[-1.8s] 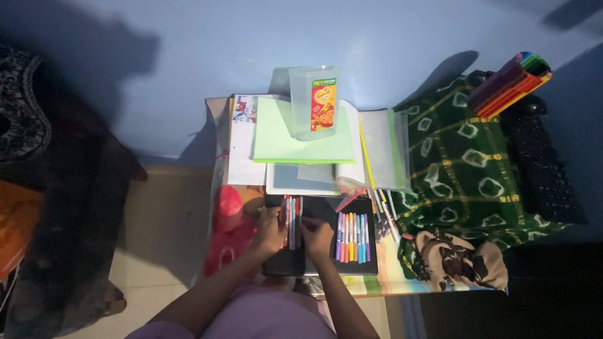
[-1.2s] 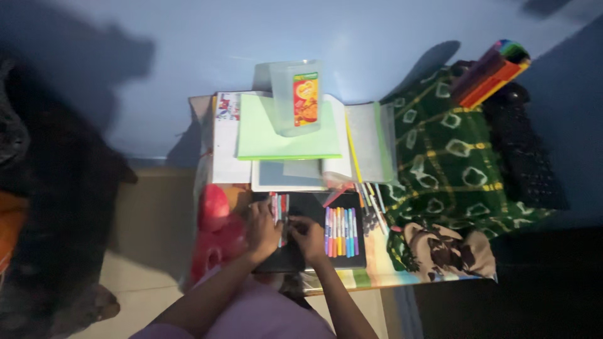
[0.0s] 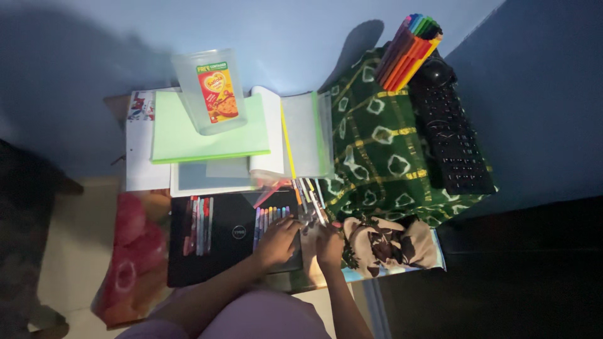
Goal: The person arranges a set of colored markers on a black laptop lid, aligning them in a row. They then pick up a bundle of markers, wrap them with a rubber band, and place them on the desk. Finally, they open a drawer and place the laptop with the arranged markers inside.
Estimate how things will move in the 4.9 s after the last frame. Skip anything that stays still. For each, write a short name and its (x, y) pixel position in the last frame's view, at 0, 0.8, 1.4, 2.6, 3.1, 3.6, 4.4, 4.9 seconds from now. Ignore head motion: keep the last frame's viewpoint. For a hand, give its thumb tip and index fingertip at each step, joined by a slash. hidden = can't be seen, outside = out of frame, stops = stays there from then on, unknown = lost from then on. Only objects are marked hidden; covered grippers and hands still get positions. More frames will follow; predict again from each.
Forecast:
white marker: (315, 204) (320, 222) (274, 234) (251, 239) (250, 233) (253, 234) (252, 219) (252, 219)
left hand: (293, 246)/(303, 225) (283, 238)/(288, 218) (261, 238)/(263, 233) (254, 225)/(253, 217) (251, 218)/(248, 211) (254, 219)/(249, 211) (287, 219)/(296, 203) (287, 220)/(291, 201)
right hand: (321, 238)/(318, 227) (342, 235)/(337, 234) (297, 223)/(293, 221) (258, 251)/(255, 241) (303, 245)/(302, 242) (303, 243)/(299, 237) (304, 216)/(301, 206) (308, 214)/(310, 208)

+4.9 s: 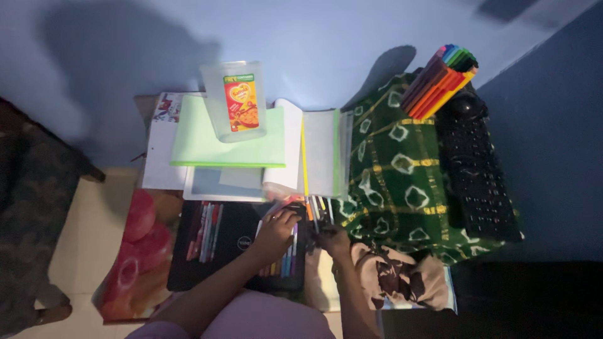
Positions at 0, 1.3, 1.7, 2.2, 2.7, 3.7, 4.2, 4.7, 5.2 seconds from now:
white marker: (259, 231) (254, 243) (253, 245) (252, 241) (255, 241) (248, 242) stops
light blue marker: (330, 211) (330, 211) (330, 211) (330, 211) (330, 211) (330, 211) (328, 212) (332, 221) (313, 243)
left hand: (292, 238)/(299, 219) (250, 254)/(251, 235) (254, 258)/(253, 235) (248, 255)/(253, 242) (252, 253)/(255, 239) (286, 241)/(293, 226) (302, 234)/(307, 222) (292, 244)/(304, 222) (292, 247)/(299, 239)
right hand: (316, 232)/(319, 226) (300, 259)/(304, 252) (297, 260)/(302, 252) (297, 259)/(301, 251) (296, 261)/(301, 251) (326, 243)/(329, 231) (327, 234)/(327, 227) (351, 233)/(350, 231) (344, 246)/(337, 244)

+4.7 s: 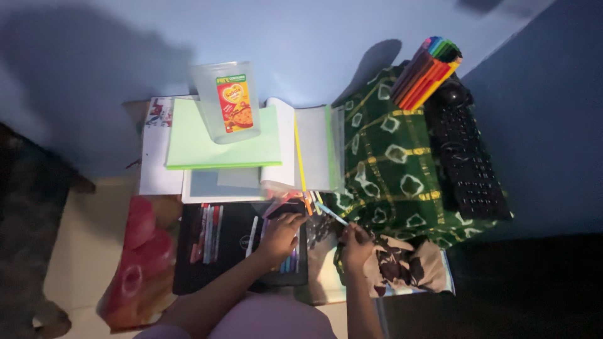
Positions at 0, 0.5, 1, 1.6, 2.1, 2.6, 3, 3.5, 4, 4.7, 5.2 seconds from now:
light blue marker: (332, 214) (316, 236) (280, 232) (244, 239) (251, 239) (251, 239) (256, 243) (252, 252) (252, 252) (248, 241) (246, 235)
orange marker: (308, 205) (308, 205) (308, 205) (308, 205) (308, 205) (308, 205) (308, 205) (308, 205) (312, 204) (302, 218) (258, 230)
left hand: (296, 239)/(306, 216) (296, 241)/(302, 233) (269, 250)/(268, 243) (246, 251)/(242, 244) (253, 250)/(247, 243) (253, 242)/(248, 241) (260, 227)/(258, 226) (257, 210)/(258, 208) (261, 211)/(261, 208) (256, 220)/(263, 215) (243, 232)/(245, 224)
right hand: (351, 225)/(349, 223) (345, 237)/(338, 235) (277, 242)/(282, 235) (304, 248)/(307, 243) (299, 252)/(303, 244) (302, 250)/(305, 243) (311, 237)/(314, 232) (312, 218)/(310, 210) (316, 219)/(316, 213) (322, 238)/(321, 234) (271, 250)/(275, 245)

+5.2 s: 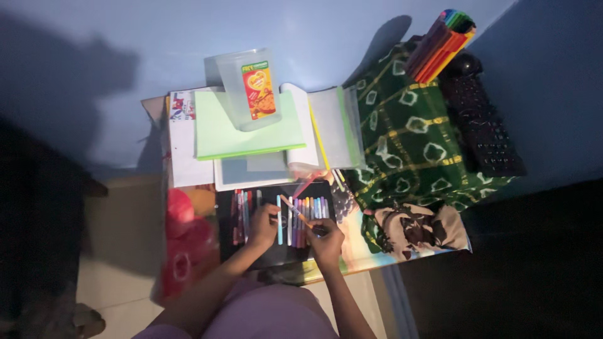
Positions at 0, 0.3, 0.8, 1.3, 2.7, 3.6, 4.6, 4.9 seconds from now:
orange marker: (297, 212) (288, 214) stops
mint green capped marker: (338, 181) (338, 181) (338, 181) (338, 181) (338, 181) (334, 199) (328, 218) (292, 221)
left hand: (275, 217)/(277, 209) (276, 227)/(277, 218) (274, 229)/(281, 219) (276, 230)/(283, 218) (324, 208)/(333, 193) (332, 206)/(340, 192) (309, 229)/(311, 223) (288, 236)/(288, 233)
right hand: (308, 229)/(311, 225) (294, 229)/(299, 229) (289, 234)/(293, 229) (288, 238)/(289, 230) (339, 203)/(339, 193) (341, 217)/(346, 213) (334, 218)/(333, 217) (296, 229)/(295, 221)

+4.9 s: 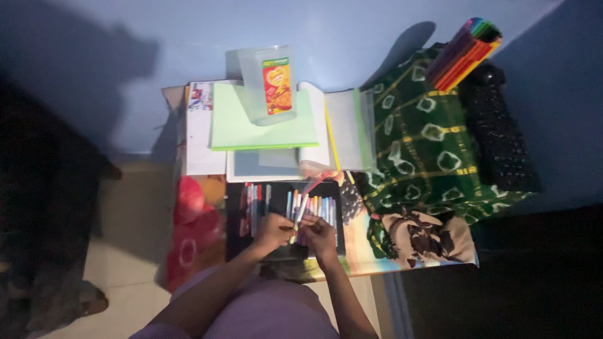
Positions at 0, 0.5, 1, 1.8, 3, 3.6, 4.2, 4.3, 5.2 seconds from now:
mint green capped marker: (300, 218) (283, 214) (285, 213) (283, 213) hidden (301, 209) stops
pale lime capped marker: hidden hidden hidden hidden (331, 179) (343, 155) (335, 159) (334, 159) (344, 164)
left hand: (295, 232)/(294, 229) (284, 226)/(280, 219) (285, 224)/(280, 219) (285, 223)/(280, 220) (319, 189)/(323, 179) (332, 169)/(331, 171) (316, 178)/(315, 160) stops
right hand: (303, 226)/(303, 217) (314, 228)/(314, 222) (318, 226)/(317, 222) (315, 224)/(314, 220) (320, 187)/(317, 190) (339, 159)/(334, 161) (329, 159)/(326, 155) (329, 159)/(326, 155) (338, 161)/(332, 163)

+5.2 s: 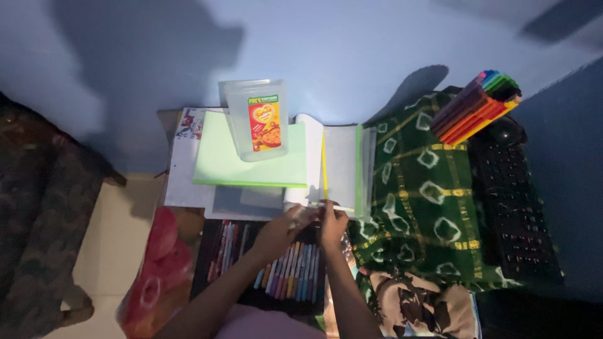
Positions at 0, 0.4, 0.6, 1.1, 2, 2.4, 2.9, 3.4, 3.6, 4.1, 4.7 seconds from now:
pale lime capped marker: (334, 207) (308, 230) (304, 235) (282, 252) (265, 238) (262, 241) (267, 238) (259, 255) (259, 255) (259, 255) hidden
yellow capped marker: (340, 222) (340, 222) (340, 222) (340, 222) (340, 222) (340, 222) (340, 222) (340, 222) (336, 227) (337, 239) (321, 260)
left hand: (301, 224)/(299, 203) (292, 243)/(289, 215) (289, 248)/(286, 222) (277, 264)/(273, 260) (267, 247)/(268, 250) (271, 268)/(255, 244) (273, 261)/(264, 242) (318, 255)/(331, 223) (316, 253)/(325, 230) (312, 268)/(325, 239) (274, 241)/(282, 232)
right hand: (329, 202)/(322, 203) (310, 227)/(309, 223) (305, 230)/(304, 231) (275, 254)/(273, 262) (289, 249)/(284, 246) (325, 266)/(318, 264) (340, 255)/(339, 249) (338, 232)/(339, 217) (341, 246)/(341, 237) (337, 257)/(341, 253) (350, 259)/(345, 256)

